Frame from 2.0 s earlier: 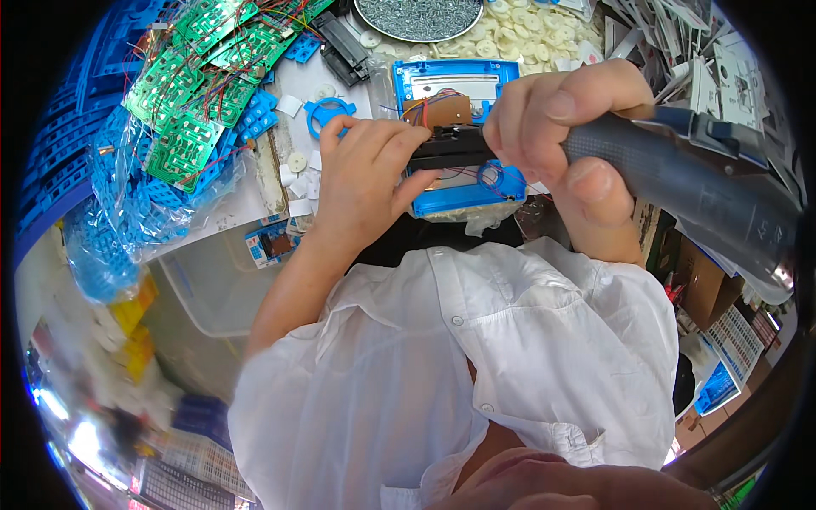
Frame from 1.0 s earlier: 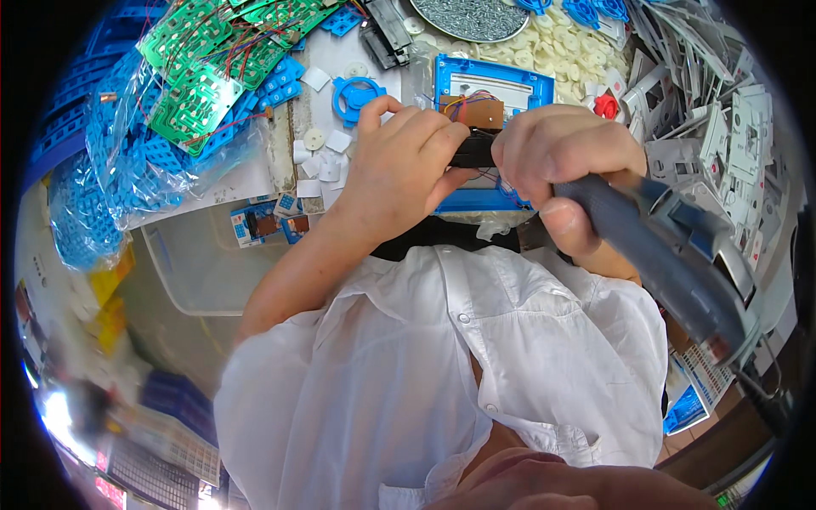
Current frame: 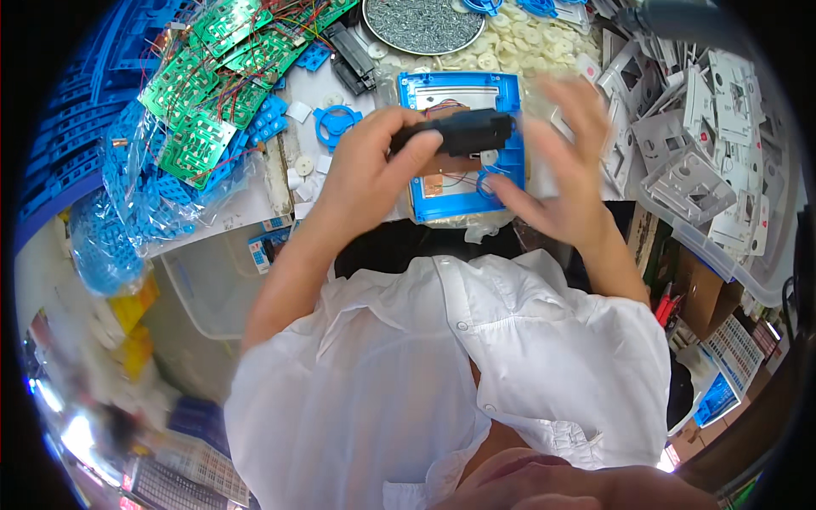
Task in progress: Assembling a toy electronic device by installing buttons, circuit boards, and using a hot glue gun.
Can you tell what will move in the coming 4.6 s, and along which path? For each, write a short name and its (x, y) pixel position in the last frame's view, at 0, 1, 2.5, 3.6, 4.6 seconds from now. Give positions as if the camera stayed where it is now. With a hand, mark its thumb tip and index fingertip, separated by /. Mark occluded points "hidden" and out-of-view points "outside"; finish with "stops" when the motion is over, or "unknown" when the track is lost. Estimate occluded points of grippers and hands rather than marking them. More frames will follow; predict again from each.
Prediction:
dark grey electric screwdriver: (695, 20) (695, 20) hidden (714, 161) (642, 76)
black plastic roller module: (456, 133) (476, 95) stops
left hand: (435, 144)/(423, 135) (412, 136)/(413, 119) (428, 122)/(432, 100) (506, 138)/(511, 132) (481, 111)/(475, 92)
right hand: (509, 154)/(531, 107) (510, 122)/(493, 71) (543, 137)/(553, 80) (714, 199)/(715, 117) (521, 58)/(539, 46)

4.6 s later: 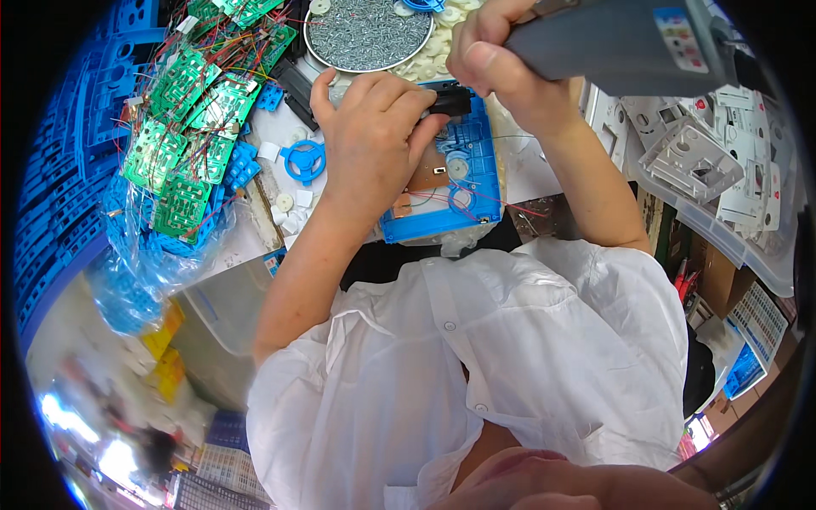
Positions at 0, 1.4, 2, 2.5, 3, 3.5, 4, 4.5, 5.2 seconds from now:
dark grey electric screwdriver: (606, 46) (705, 20) stops
blue toy panel with wired circuit board: (439, 163) (246, 350) hidden hidden hidden hidden hidden hidden hidden
blue three-spoke wheel knob: (423, 4) (423, 4) outside outside outside (437, 11) (454, 159) stops
left hand: (440, 120)/(429, 102) (254, 350)/(255, 343) (192, 338)/(179, 359) outside outside (447, 25)/(439, 0) (448, 184)/(452, 151) (440, 191)/(451, 169) (435, 189)/(449, 178)
right hand: (457, 61)/(477, 41) (497, 65)/(489, 37) (434, 16)/outside (475, 118)/(467, 81) (495, 147)/(489, 124) (521, 152)/(512, 131) (480, 173)/(475, 153) (474, 173)/(474, 160) (472, 160)/(479, 151)

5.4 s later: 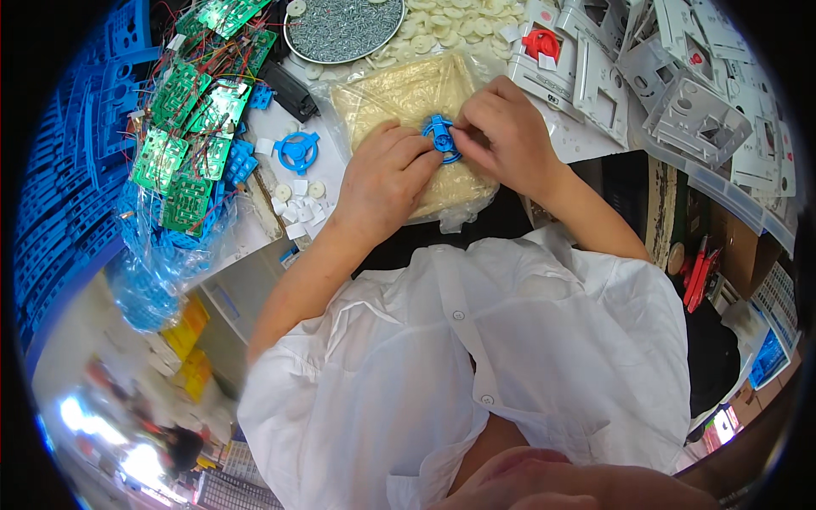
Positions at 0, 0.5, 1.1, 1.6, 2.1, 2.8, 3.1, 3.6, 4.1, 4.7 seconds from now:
white printed toy faceplate: (602, 91) (602, 91) (628, 77) (612, 91) (500, 108) (445, 197) (427, 220) (481, 57) (408, 137) (371, 149)
blue plastic frame with keypad grid: hidden hidden hidden (94, 124) (313, 116) (390, 159) (333, 218) (376, 160) (330, 123) (349, 124)
left hand: (427, 170)/(440, 156) (430, 180)/(443, 156) (115, 98)/(97, 93) (72, 110)/(61, 122) (293, 159)/(273, 142) (268, 226)/(240, 153) (343, 216)/(358, 169) (320, 161)/(325, 132) (306, 174)/(298, 141) (310, 192)/(296, 139)
right hand: (459, 134)/(466, 126) (575, 93)/(570, 56) (651, 99)/(657, 71) (656, 117)/(672, 95) (576, 108)/(547, 62) (484, 139)/(445, 121) (444, 182)/(418, 172) (653, 37)/(611, 1) (477, 182)/(458, 136) (437, 224)/(435, 225)

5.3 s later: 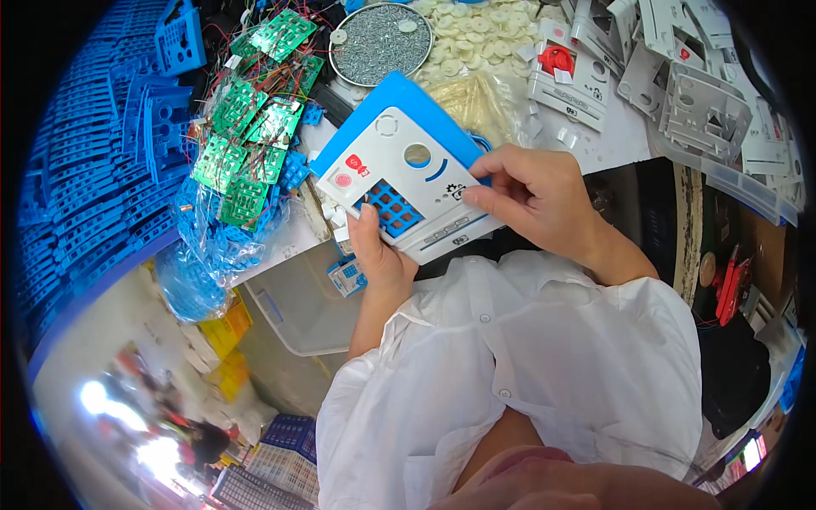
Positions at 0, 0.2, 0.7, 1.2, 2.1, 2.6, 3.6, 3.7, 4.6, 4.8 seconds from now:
white printed toy faceplate: (408, 185) (406, 191) (408, 198) (408, 194) (414, 154) (421, 180) (426, 190) (430, 188) (431, 176) (426, 166)
blue plastic frame with keypad grid: (402, 158) (404, 163) (409, 169) (404, 168) (408, 138) (417, 163) (425, 171) (428, 170) (434, 158) (426, 149)
left hand: (356, 207)/(371, 168) (359, 212)/(370, 172) (354, 219)/(370, 178) (350, 217)/(356, 185) (415, 236)/(404, 193) (377, 189)/(374, 162) (379, 216)/(391, 192) (382, 214)/(395, 188) (354, 207)/(391, 165) (366, 204)/(382, 172)
right hand: (472, 193)/(477, 175) (471, 206)/(482, 187) (476, 209)/(493, 199) (477, 200)/(479, 153) (490, 202)/(480, 150) (499, 214)/(487, 161) (500, 238)/(498, 185) (499, 238)/(497, 182) (511, 238)/(495, 162) (505, 221)/(490, 160)

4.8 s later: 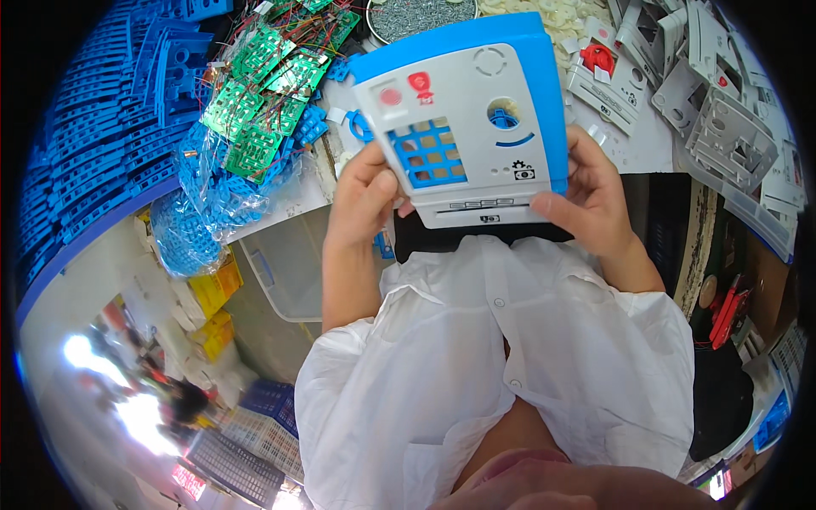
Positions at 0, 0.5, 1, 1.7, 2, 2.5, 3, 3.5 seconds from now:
white printed toy faceplate: (462, 134) (491, 157) (481, 140) (479, 129) (479, 120) stops
blue plastic frame with keypad grid: (464, 116) (496, 159) (486, 144) (484, 134) (483, 124) stops
left hand: (388, 165)/(408, 135) (395, 122)/(411, 96) (429, 134)/(428, 104) (432, 127)/(401, 92) (433, 110)/(404, 78) (431, 117)/(416, 85) (462, 145)/(467, 119) (483, 135)/(484, 119)
right hand: (533, 204)/(526, 140) (538, 124)/(543, 105) (538, 129)/(531, 80) (520, 117)/(524, 59) (516, 105)/(517, 59) (514, 118)/(514, 76) (562, 67)/(562, 53) (560, 44)/(563, 33)

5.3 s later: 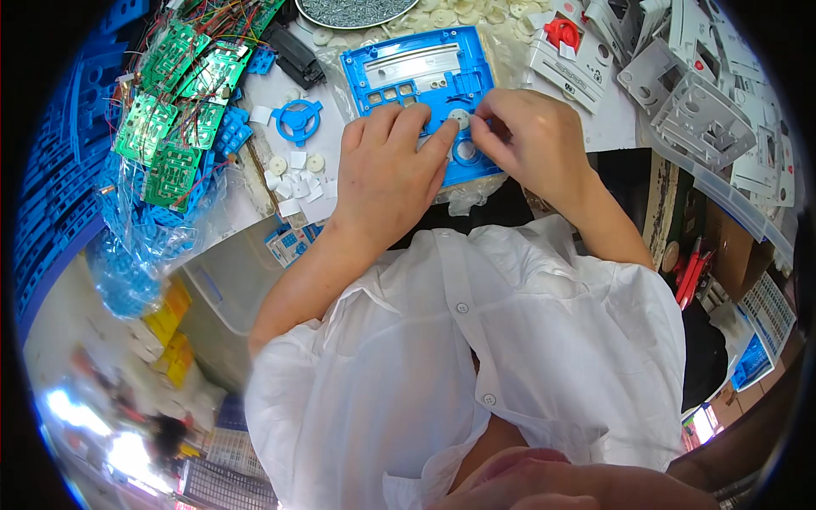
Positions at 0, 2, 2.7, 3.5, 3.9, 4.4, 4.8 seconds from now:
blue numbered button keypad: hidden hidden hidden hidden (143, 211) (110, 213) (359, 172)
left hand: (436, 160)/(457, 125) (426, 154)/(440, 134) (301, 146)/(284, 134) (122, 212)/(121, 220) (161, 212)/(154, 199) (101, 235)/(87, 238) (326, 172)/(308, 176)
right hand: (476, 123)/(489, 123) (484, 148)/(470, 127) (484, 134)/(468, 113) (508, 138)/(495, 119) (499, 153)/(487, 136) (485, 157)/(470, 142) (421, 170)/(384, 108)

